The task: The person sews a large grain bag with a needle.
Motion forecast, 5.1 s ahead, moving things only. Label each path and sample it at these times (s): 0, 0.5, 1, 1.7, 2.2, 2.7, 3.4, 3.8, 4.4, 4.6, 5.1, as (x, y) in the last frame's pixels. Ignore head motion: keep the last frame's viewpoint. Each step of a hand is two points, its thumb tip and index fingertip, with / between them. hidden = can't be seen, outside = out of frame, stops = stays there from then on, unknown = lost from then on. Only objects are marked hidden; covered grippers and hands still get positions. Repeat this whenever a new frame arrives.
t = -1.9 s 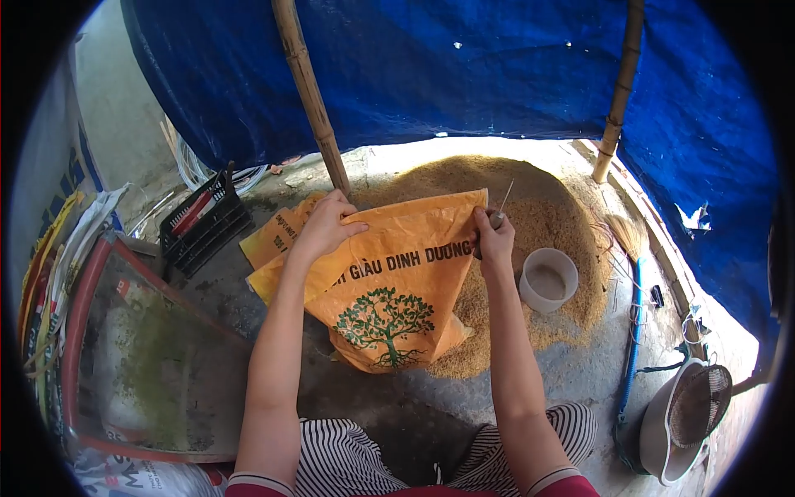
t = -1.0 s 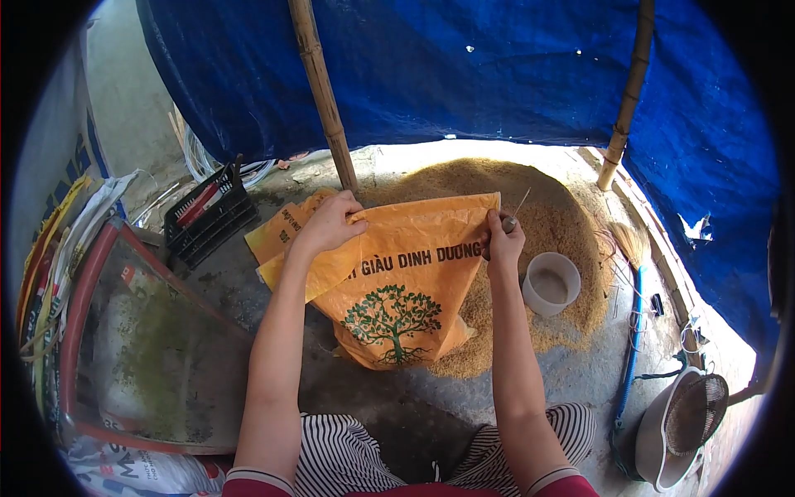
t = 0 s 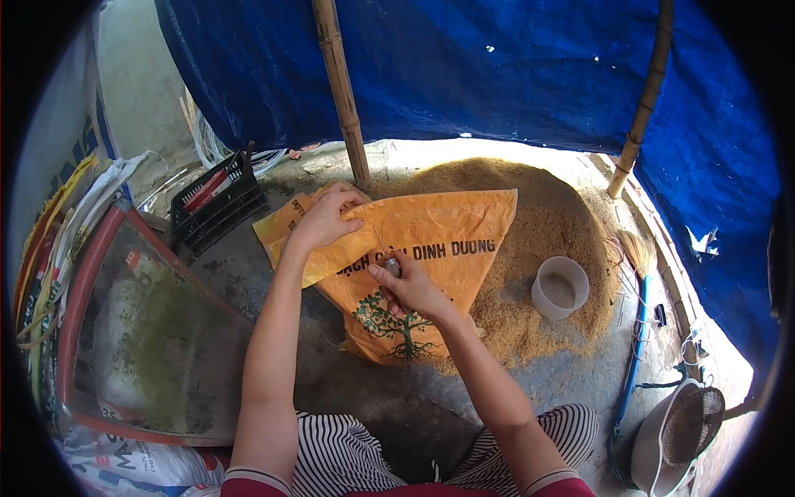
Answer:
sewing needle with handle: (391, 262) (381, 258) (387, 256) (391, 255) (387, 262) (391, 255) (390, 247) (384, 251) (393, 243) stops
left hand: (361, 224)/(361, 204) (344, 221)/(340, 211) (357, 218)/(352, 204) (371, 221)/(368, 208) (365, 222)/(363, 214) (374, 221)/(379, 216) (372, 222)/(379, 217) (369, 225)/(378, 216) (384, 228)/(392, 221) (378, 230)/(375, 220) (384, 237)/(378, 230)
right hand: (374, 265)/(381, 271) (368, 263)/(370, 265) (375, 257)/(377, 266) (379, 253)/(380, 268) (382, 247)/(369, 262) (381, 252)/(377, 263) (387, 251)/(381, 265) (387, 242)/(382, 258) (393, 233)/(389, 244) (386, 247)/(385, 259) (392, 243)/(390, 253)

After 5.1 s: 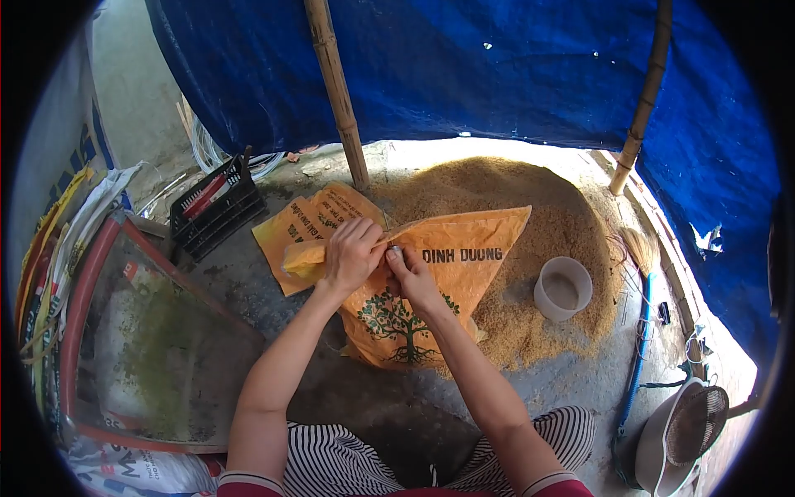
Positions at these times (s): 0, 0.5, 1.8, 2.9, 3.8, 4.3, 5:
sewing needle with handle: (393, 250) (389, 251) (404, 267) (403, 268) (399, 260) stops
left hand: (382, 244)/(375, 238) (380, 239)/(371, 235) (388, 189)/(403, 214) (388, 219)/(386, 215) (385, 247)/(377, 227) (384, 230)/(372, 221) (377, 223)/(372, 213)
right hand: (390, 250)/(388, 260) (399, 247)/(390, 262) (398, 276)/(394, 262) (396, 278)/(396, 263) (392, 263)/(389, 254) (388, 259)/(386, 249) (397, 260)/(383, 259)

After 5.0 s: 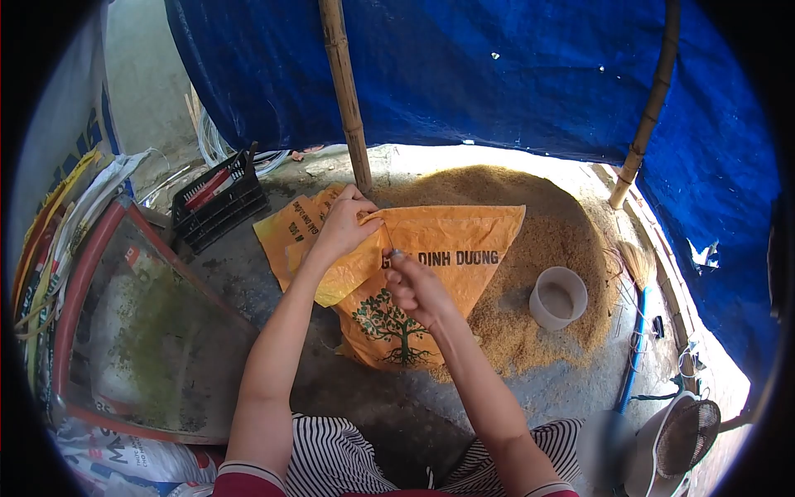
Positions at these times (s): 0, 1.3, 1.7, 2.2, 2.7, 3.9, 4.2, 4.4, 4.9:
sewing needle with handle: (395, 255) (400, 265) (406, 270) (407, 241) (407, 244) (409, 242) (401, 244) (402, 241) (410, 241)
left hand: (379, 223)/(374, 213) (374, 216)/(371, 209) (375, 218)/(372, 207) (378, 219)/(369, 208) (368, 219)/(367, 211) (371, 240)/(377, 234) (370, 240)/(377, 234) (370, 241)/(376, 237) (375, 236)/(374, 232)
right hand: (396, 259)/(383, 258) (394, 275)/(398, 260) (405, 276)/(401, 273) (390, 247)/(403, 236) (386, 240)/(397, 239) (390, 239)/(389, 248) (387, 246)/(401, 236) (390, 244)/(399, 240) (392, 238)/(388, 247)

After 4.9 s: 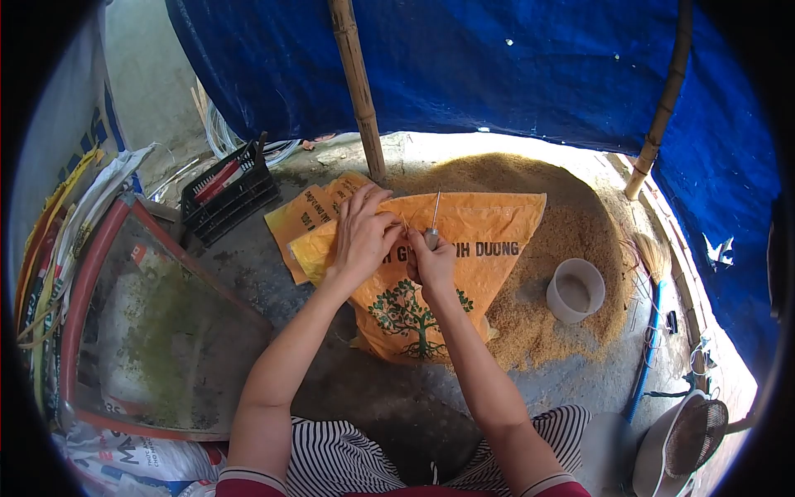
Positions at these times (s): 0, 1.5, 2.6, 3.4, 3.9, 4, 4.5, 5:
left hand: (394, 228)/(393, 223) (398, 227)/(399, 216) (393, 223)/(394, 217) (402, 225)/(399, 219) (410, 232)/(409, 224) (412, 234)/(411, 226) (402, 224)/(399, 218) (390, 228)/(382, 227)
right hand: (412, 230)/(408, 240) (413, 230)/(409, 239) (413, 228)/(425, 227) (415, 220)/(412, 226) (419, 221)/(414, 224) (421, 220)/(415, 223) (414, 223)/(410, 230) (432, 220)/(432, 217)

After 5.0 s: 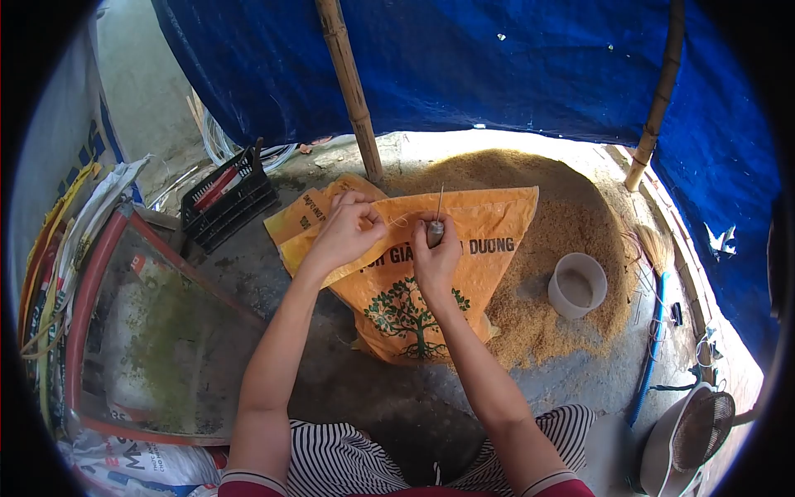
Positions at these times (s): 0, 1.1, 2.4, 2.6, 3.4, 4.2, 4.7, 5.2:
sewing needle with handle: (435, 227) (432, 247) (397, 235) (398, 236) (419, 212) (472, 190) (524, 190) (543, 199)
thin sewing string: (400, 220) (405, 225) (362, 212) (358, 203) hidden hidden hidden hidden
left hand: (380, 229)/(372, 228) (391, 235)/(393, 234) (337, 186)/(342, 193) (366, 207)/(353, 195) (378, 222)/(369, 211) (384, 223)/(378, 209) (386, 228)/(379, 214) (387, 225)/(379, 215)
right hand: (422, 219)/(422, 217) (414, 249)/(415, 254) (383, 236)/(389, 237) (381, 235)/(386, 237) (419, 216)/(419, 196) (468, 203)/(474, 195) (517, 205)/(525, 199) (523, 203)/(528, 209)

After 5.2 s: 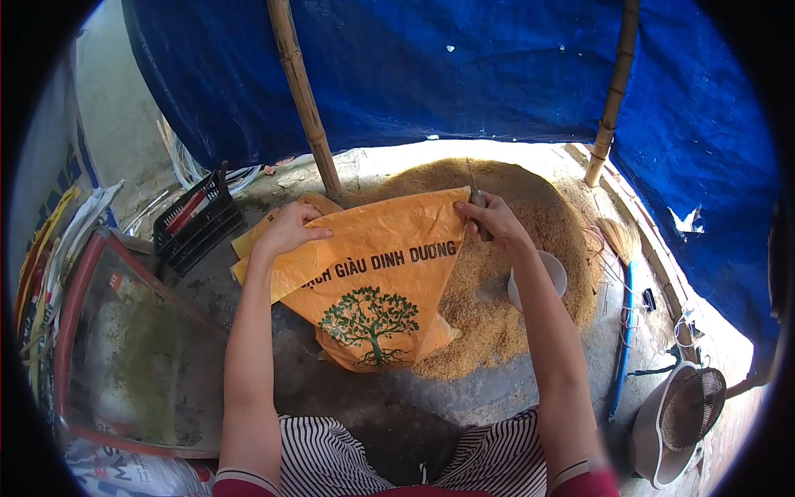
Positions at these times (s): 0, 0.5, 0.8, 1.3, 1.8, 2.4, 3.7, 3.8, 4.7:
orange grain bag with tree print: (368, 280) (367, 277) (362, 277) (363, 276) (355, 279) (348, 287) (354, 283) stops
sewing needle with handle: (477, 199) (478, 196) (477, 195) (480, 197) (469, 168) (350, 211) (374, 201) (372, 201) (411, 177)
left hand: (330, 236)/(323, 227) (330, 230)/(324, 221) (327, 230)/(322, 220) (319, 228)/(311, 220) (318, 227)/(312, 219) (291, 252)/(290, 231) (167, 197)/(175, 199) (186, 199)/(173, 197) (312, 226)/(312, 218)
right hand: (456, 204)/(463, 210) (461, 199)/(460, 201) (460, 198)/(459, 200) (462, 198)/(461, 202) (451, 175)/(453, 164) (341, 225)/(345, 225) (361, 216)/(365, 212) (359, 215)/(363, 217) (398, 187)/(395, 181)

